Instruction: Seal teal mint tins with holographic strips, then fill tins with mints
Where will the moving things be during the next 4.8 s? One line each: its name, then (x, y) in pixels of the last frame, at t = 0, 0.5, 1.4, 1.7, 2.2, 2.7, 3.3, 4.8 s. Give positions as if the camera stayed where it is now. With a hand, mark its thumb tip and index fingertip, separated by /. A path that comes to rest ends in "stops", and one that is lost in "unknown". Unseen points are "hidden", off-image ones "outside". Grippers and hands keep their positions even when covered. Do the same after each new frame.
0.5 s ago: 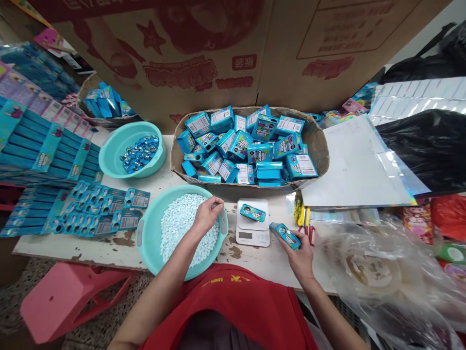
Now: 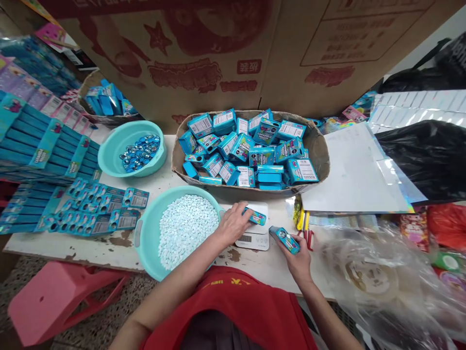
teal mint tin: (255, 217) (255, 217) (253, 218) (188, 194) (150, 190) stops
teal mint tin: (285, 240) (285, 240) (285, 240) (291, 239) (262, 218) stops
left hand: (250, 222)/(252, 213) (197, 225)/(198, 226) (243, 217)/(246, 218) (175, 200)/(174, 201) (147, 195)/(145, 193) (204, 231)/(202, 227) (205, 231)/(201, 226) (190, 221)/(193, 226)
right hand: (280, 241)/(290, 238) (279, 240)/(290, 237) (279, 239)/(289, 236) (284, 237)/(293, 235) (257, 219)/(264, 214) (286, 235)/(283, 231) (262, 232)/(274, 217) (255, 225)/(263, 217)

